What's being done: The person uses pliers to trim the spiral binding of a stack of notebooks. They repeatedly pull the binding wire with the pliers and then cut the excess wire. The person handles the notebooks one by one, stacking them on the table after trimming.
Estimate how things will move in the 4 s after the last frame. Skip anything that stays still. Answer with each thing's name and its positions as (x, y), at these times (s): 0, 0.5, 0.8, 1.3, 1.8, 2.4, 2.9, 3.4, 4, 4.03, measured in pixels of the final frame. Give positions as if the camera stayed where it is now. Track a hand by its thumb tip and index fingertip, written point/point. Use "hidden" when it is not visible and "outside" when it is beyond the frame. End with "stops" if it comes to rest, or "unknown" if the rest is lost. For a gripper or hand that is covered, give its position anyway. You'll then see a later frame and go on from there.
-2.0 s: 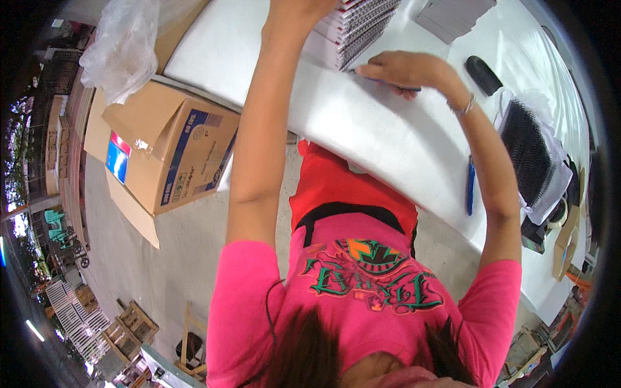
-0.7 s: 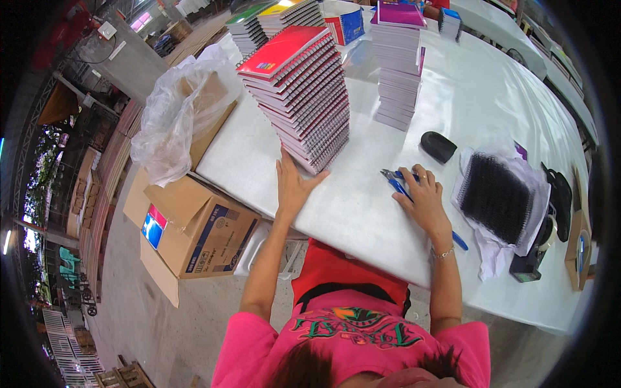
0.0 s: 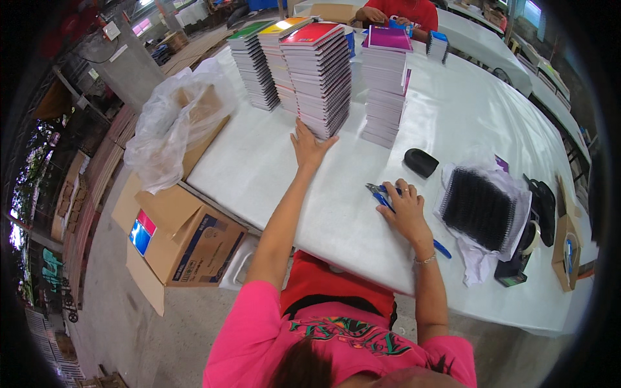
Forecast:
stack of red spiral notebooks: (318, 80) (323, 72) (325, 72) (329, 72) (336, 69) (321, 74) stops
purple notebook: (389, 38) (389, 38) (389, 38) (389, 38) (389, 38) (414, 40) (423, 112) (419, 120) (464, 110) (469, 112)
stack of unbound purple notebooks: (386, 89) (386, 89) (386, 89) (386, 89) (386, 89) (386, 89) (386, 89) (389, 94) (397, 104) (397, 104)
left hand: (339, 139)/(294, 118) (343, 129)/(300, 110) (343, 129)/(302, 111) (341, 130)/(304, 108) (341, 131)/(299, 109) (346, 138)/(334, 124) (366, 97)/(375, 108) (378, 105)/(383, 114) (360, 104)/(373, 112) (360, 105)/(370, 111)
right hand: (378, 210)/(386, 185) (378, 209)/(386, 184) (378, 208)/(387, 184) (403, 183)/(405, 164) (423, 45)/(424, 46) (427, 37)/(424, 40) (428, 111)/(422, 111) (419, 121)/(411, 121) (458, 116)/(456, 112) (463, 118)/(462, 113)

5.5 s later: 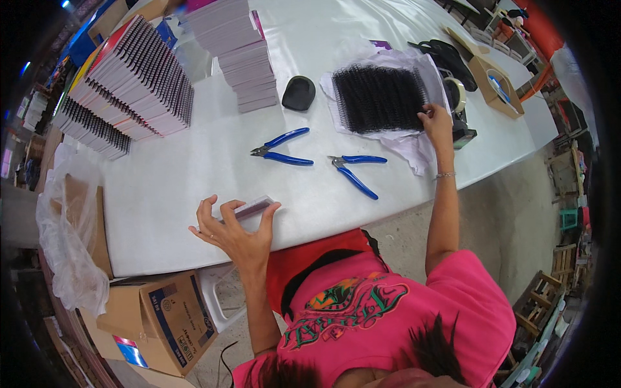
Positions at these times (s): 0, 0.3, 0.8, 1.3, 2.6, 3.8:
purple notebook: (250, 209) (249, 209) (251, 209) (238, 211) (231, 200) (227, 213)
black spiral binding coil: hidden hidden (422, 86) (287, 181) (284, 158) (288, 208)
black rounded coil-spinning tool: (298, 93) (298, 93) (298, 93) (298, 93) (298, 93) (245, 195)
left hand: (272, 205)/(239, 205) (267, 202)/(241, 208) (272, 199)/(244, 202) (276, 196)/(249, 200) (234, 199)/(210, 198) (247, 212)/(198, 199)
right hand: (419, 114)/(425, 105) (422, 111)/(426, 107) (418, 79)/(414, 73) (284, 187)/(278, 178) (258, 188)/(259, 178) (268, 194)/(264, 182)

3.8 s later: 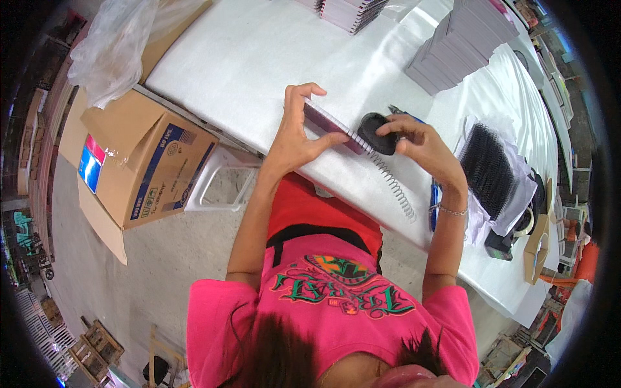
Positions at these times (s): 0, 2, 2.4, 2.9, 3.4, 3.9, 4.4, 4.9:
blue-handled pliers: (404, 115) (404, 115) (404, 115) (432, 148) (347, 177) (360, 201) (434, 129) (434, 129)
purple notebook: (334, 127) (353, 129) (358, 134) (360, 142) (366, 145) (369, 149) (290, 71) (271, 76)
black spiral binding coil: (385, 175) (361, 117) (366, 118) (367, 119) (373, 134) (379, 138) (277, 46) (255, 64)
black rounded coil-spinning tool: (376, 133) (390, 73) stops
left hand: (347, 143)/(321, 91) (343, 123)/(333, 97) (339, 124)/(337, 114) (340, 134)/(340, 120) (339, 152)/(346, 132) (334, 155)/(350, 134) (260, 70)/(251, 58) (241, 82)/(230, 76)
right hand: (389, 150)/(382, 137) (383, 93)/(402, 74) (431, 134)/(440, 123) (416, 158)/(439, 138) (340, 196)/(355, 162) (373, 195)/(349, 187) (455, 110)/(467, 96) (523, 27)/(514, 31)

